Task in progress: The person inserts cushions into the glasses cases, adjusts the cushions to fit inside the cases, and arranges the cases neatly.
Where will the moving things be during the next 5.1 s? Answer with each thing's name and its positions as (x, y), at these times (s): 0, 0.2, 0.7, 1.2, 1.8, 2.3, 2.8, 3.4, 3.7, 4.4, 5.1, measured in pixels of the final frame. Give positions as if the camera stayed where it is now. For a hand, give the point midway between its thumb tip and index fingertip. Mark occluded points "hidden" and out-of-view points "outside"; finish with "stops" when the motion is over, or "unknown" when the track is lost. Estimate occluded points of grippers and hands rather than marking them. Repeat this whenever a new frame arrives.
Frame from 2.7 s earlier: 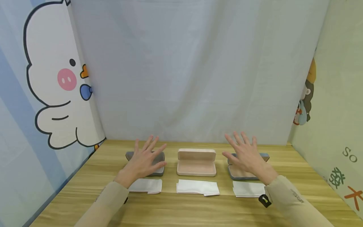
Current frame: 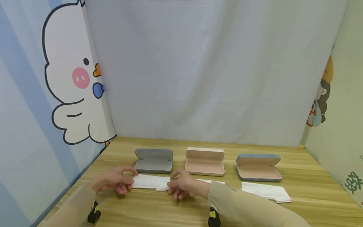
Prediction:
folded white cloth: (151, 182) (151, 182) (151, 182) (151, 182) (151, 183) (151, 183) (151, 183) (152, 177) (152, 174) (153, 166) (154, 163)
left hand: (137, 174) (136, 175) (136, 174) (135, 176) (137, 179) (137, 179) (137, 177) (137, 173) (137, 171) (137, 163) (140, 161)
right hand: (167, 177) (167, 178) (167, 178) (167, 178) (166, 178) (166, 180) (166, 179) (167, 173) (166, 172) (165, 164) (166, 161)

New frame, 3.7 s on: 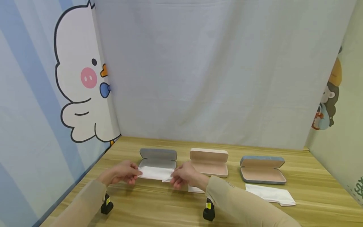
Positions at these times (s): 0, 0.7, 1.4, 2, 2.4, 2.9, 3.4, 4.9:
folded white cloth: (156, 173) (157, 165) (158, 163) (158, 165) stops
left hand: (141, 170) (141, 162) (144, 160) (144, 162) (144, 162) (142, 163) (141, 157) (143, 158)
right hand: (170, 172) (169, 164) (169, 161) (170, 163) (171, 162) (173, 165) (171, 158) (169, 162)

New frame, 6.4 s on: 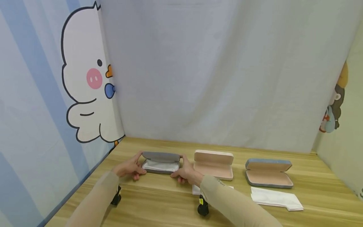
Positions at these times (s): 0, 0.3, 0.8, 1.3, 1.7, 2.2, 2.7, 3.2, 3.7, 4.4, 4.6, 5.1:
folded white cloth: (196, 190) (196, 190) (196, 190) (196, 190) (196, 190) (196, 190) (196, 190) (196, 190) (196, 190) (196, 190) (217, 190) (217, 189)
left hand: (145, 157) (146, 158) (148, 160) (148, 160) (148, 160) (149, 157) (171, 159) (184, 168) (192, 176) (193, 181) (194, 182) (194, 184)
right hand: (173, 162) (173, 162) (173, 163) (172, 163) (173, 164) (170, 160) (180, 162) (199, 167) (219, 172) (227, 185) stops

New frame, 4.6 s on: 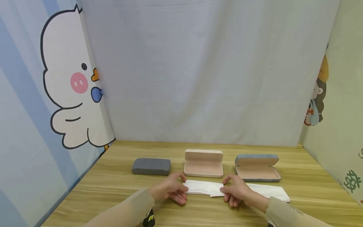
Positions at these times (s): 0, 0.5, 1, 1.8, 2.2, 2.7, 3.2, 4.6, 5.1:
folded white cloth: (204, 188) (203, 188) (202, 186) (202, 179) (203, 172) (202, 165) (202, 166) stops
left hand: (185, 182) (185, 184) (184, 182) (185, 174) (186, 169) (185, 163) stops
right hand: (216, 182) (216, 183) (215, 181) (215, 174) (216, 169) (214, 163) (213, 164) (215, 159) (213, 161)

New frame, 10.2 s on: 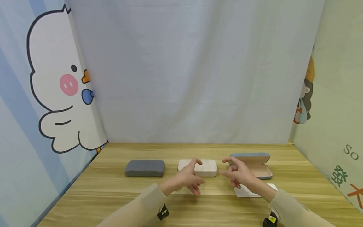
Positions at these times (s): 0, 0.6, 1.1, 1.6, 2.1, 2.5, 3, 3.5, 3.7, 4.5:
folded white cloth: (251, 192) (251, 192) (251, 192) (251, 192) (260, 187) (259, 187) (259, 186) (259, 180) (258, 174) (254, 167)
left hand: (200, 169) (215, 176) (223, 179) (231, 183) (233, 186) (234, 190) (233, 191) (233, 183) (233, 178) (230, 169)
right hand: (217, 164) (233, 164) (250, 166) (266, 173) (268, 181) (266, 182) (266, 185) (265, 177) (263, 172) (257, 164)

